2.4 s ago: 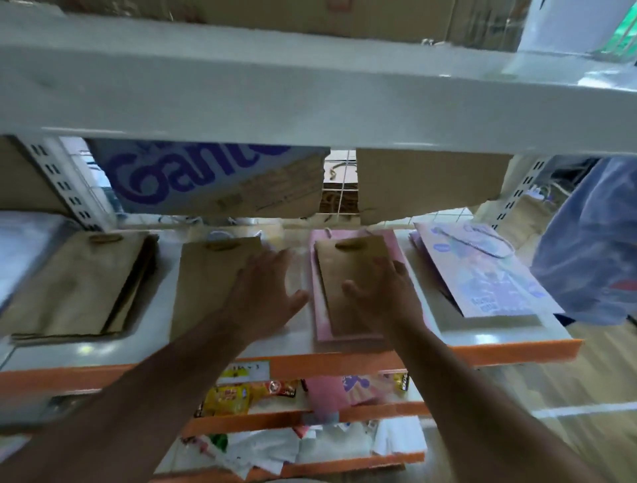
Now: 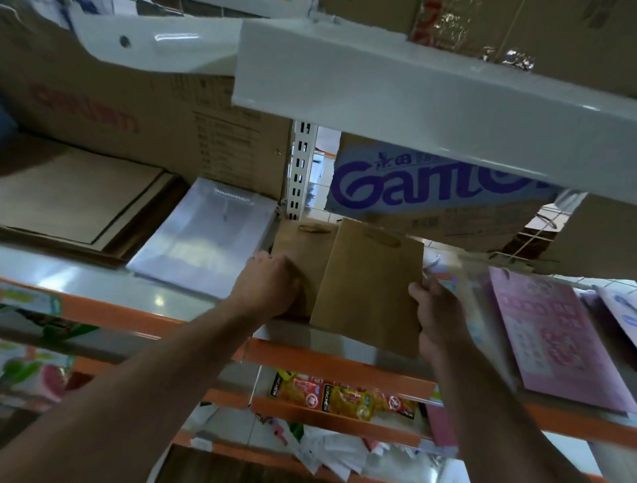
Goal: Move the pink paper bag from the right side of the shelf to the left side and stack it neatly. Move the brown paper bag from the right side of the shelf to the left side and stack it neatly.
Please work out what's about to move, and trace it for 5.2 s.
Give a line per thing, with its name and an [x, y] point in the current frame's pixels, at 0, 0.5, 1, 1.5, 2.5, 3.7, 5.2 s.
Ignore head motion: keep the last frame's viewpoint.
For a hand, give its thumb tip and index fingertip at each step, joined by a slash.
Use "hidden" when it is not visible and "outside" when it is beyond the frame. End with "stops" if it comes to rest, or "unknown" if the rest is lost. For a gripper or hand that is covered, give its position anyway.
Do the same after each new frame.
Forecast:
small brown paper bag: [304, 264] [283, 263] hidden hidden hidden hidden hidden
small brown paper bag: [370, 286] [338, 277] [306, 263] [302, 266] [380, 293] hidden hidden
pink gift bag with Chinese lettering: [555, 336] [555, 336] [555, 336] [555, 336] [555, 336] [555, 336] [546, 315]
pink and purple Kuma ema gift bag: [622, 311] [622, 311] [622, 311] [622, 311] [622, 311] [622, 311] [551, 312]
left hand: [297, 278]/[291, 275] [254, 336]/[243, 279] [255, 336]/[244, 275] [259, 330]/[243, 271] [533, 427]/[498, 369] [620, 380]/[581, 337] [512, 327]/[524, 314]
right hand: [407, 283]/[409, 276] [376, 275]/[369, 271] [332, 268]/[356, 238] [336, 276]/[347, 262] [548, 432]/[547, 405] outside outside

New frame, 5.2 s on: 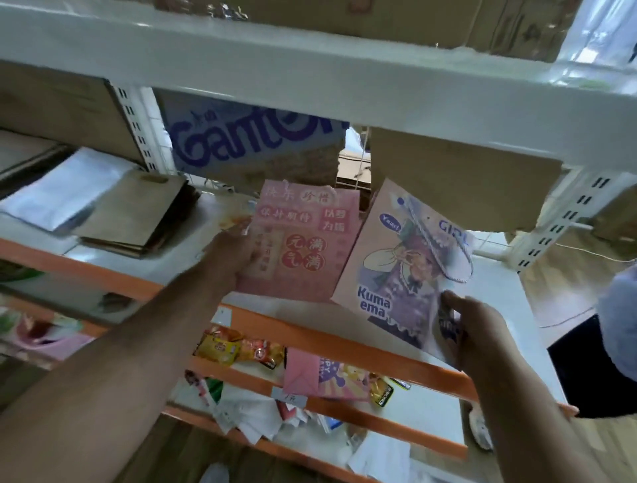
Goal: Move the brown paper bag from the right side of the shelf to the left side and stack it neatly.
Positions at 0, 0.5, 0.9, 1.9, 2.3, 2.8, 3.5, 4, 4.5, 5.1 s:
pink gift bag with Chinese lettering: [299, 241] [238, 225] [232, 232] [193, 244] hidden hidden hidden hidden hidden hidden
pink and purple Kuma ema gift bag: [406, 269] [339, 255] [329, 255] [274, 237] [273, 250] [307, 231] [307, 258] [303, 250] [313, 250] [313, 250]
left hand: [258, 248]/[269, 237] [209, 229]/[205, 226] [198, 236]/[197, 238] [186, 218]/[189, 230] [218, 248]/[215, 244] [239, 239]/[240, 210] [262, 254]/[253, 258] [262, 238]/[246, 252] [173, 216]/[168, 229] [115, 199]/[106, 207]
right hand: [437, 294]/[441, 301] [333, 269]/[329, 270] [313, 263]/[312, 266] [277, 233]/[285, 248] [272, 257]/[282, 261] [311, 256]/[318, 237] [329, 269]/[339, 281] [317, 249]/[347, 248] [190, 232]/[215, 222] [146, 204]/[147, 209]

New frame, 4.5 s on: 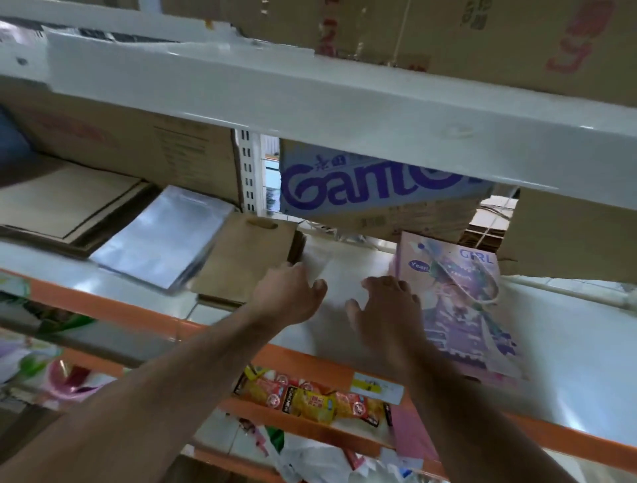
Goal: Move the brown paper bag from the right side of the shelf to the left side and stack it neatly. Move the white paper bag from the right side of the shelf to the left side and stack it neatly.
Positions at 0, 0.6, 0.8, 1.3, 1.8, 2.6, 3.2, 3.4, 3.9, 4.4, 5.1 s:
stack of small brown paper bags: [247, 259] [255, 263] [262, 270] [290, 262] [302, 262] [321, 277] stops
stack of translucent white bags: [164, 237] [164, 237] [164, 237] [164, 237] [164, 237] [164, 237] [164, 237] [164, 237] [164, 237] [174, 242] [181, 224]
left hand: [322, 276]/[306, 288] [237, 251]/[229, 260] [244, 260]/[239, 266] [266, 271]/[268, 250] [262, 291]/[269, 247] [290, 285]/[279, 290] [270, 270]/[269, 273] [255, 273]/[254, 258] [173, 240]/[179, 218] [151, 231]/[145, 223] [144, 218]/[150, 208]
right hand: [348, 296]/[363, 280] [277, 259]/[280, 264] [279, 270]/[284, 280] [310, 275]/[321, 263] [318, 287]/[331, 269] [345, 299]/[351, 307] [323, 275]/[341, 260] [291, 281]/[302, 265] [189, 253]/[204, 242] [175, 237]/[194, 246] [193, 239]/[197, 219]

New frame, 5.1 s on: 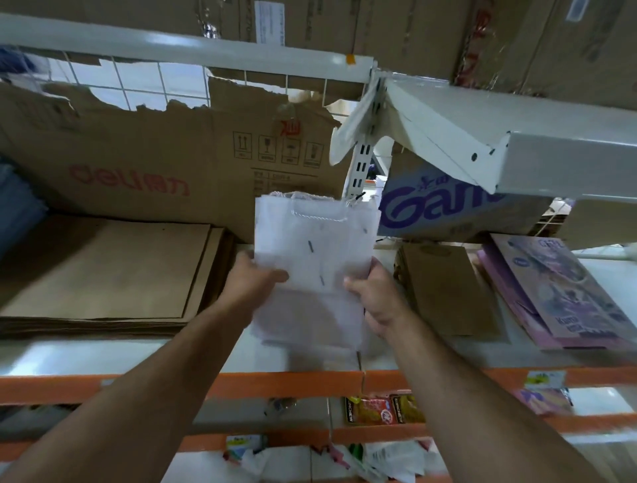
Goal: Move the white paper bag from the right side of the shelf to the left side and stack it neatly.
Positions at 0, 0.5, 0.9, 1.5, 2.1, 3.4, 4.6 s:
stack of translucent white bags: [313, 271] [337, 258] [340, 276] [341, 293] stops
stack of large brown paper bags: [111, 274] [111, 274] [111, 274] [111, 274] [111, 274] [174, 279] [210, 289]
left hand: [292, 274]/[269, 260] [303, 291]/[293, 258] [306, 284]/[300, 278] [305, 296]/[303, 304] [309, 290]/[286, 273] [86, 279]/[66, 270] [102, 263]/[79, 285]
right hand: [342, 285]/[343, 263] [367, 291]/[371, 265] [377, 295]/[373, 287] [374, 303]/[371, 302] [358, 300]/[361, 283] [179, 277]/[222, 266] [223, 275]/[228, 285]

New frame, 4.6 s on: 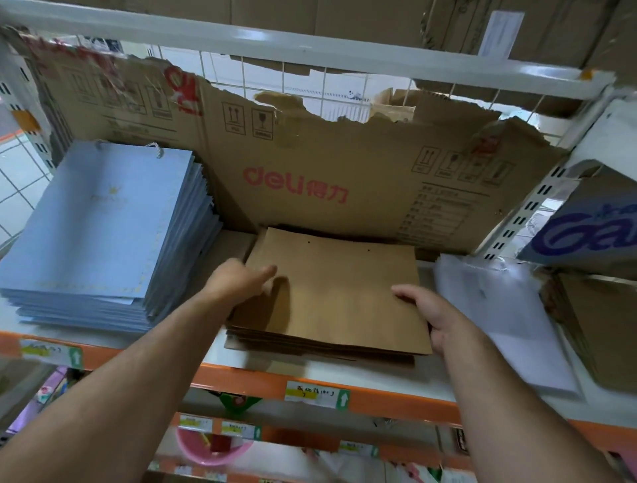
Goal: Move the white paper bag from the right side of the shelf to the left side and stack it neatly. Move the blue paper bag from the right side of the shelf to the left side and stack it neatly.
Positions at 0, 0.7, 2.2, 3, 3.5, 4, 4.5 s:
stack of large brown paper bags: [333, 293] [343, 260] [342, 289] [341, 289] [343, 288] [353, 291] [353, 291]
left hand: [279, 265]/[253, 282] [272, 275]/[269, 245] [287, 281]/[272, 293] [285, 280]/[271, 297] [289, 275]/[267, 270] [277, 295]/[265, 261] [95, 241]/[104, 211]
right hand: [388, 290]/[385, 299] [398, 298]/[407, 262] [412, 300]/[415, 320] [406, 309]/[426, 299] [396, 301]/[414, 277] [305, 303]/[308, 273] [141, 260]/[163, 239]

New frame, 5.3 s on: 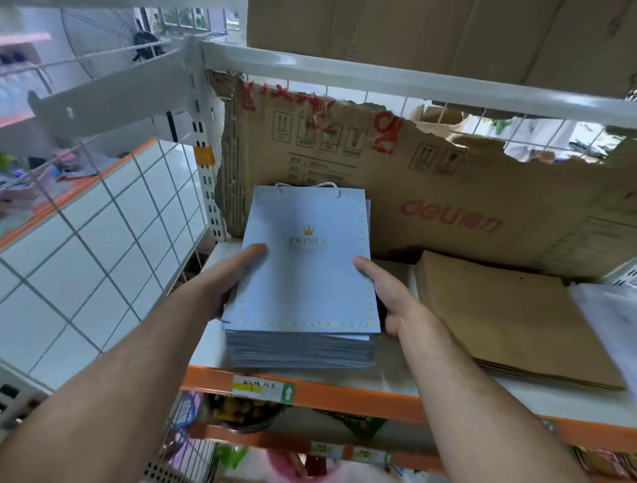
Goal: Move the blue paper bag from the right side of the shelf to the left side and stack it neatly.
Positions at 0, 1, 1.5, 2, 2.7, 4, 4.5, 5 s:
stack of blue Prince paper bags: [304, 262] [332, 258] [334, 252] [349, 254] [324, 279] [327, 272] stops
left hand: [273, 249]/[275, 271] [275, 313]/[289, 277] [285, 312]/[298, 281] [293, 320]/[309, 292] [298, 270]/[291, 278] [268, 252]/[298, 287] [255, 269]/[290, 297] [284, 304]/[286, 296]
right hand: [349, 261]/[340, 274] [371, 328]/[371, 293] [370, 320]/[359, 279] [369, 315]/[372, 280] [358, 267]/[353, 285] [380, 272]/[353, 275] [375, 291]/[350, 293] [356, 310]/[359, 310]

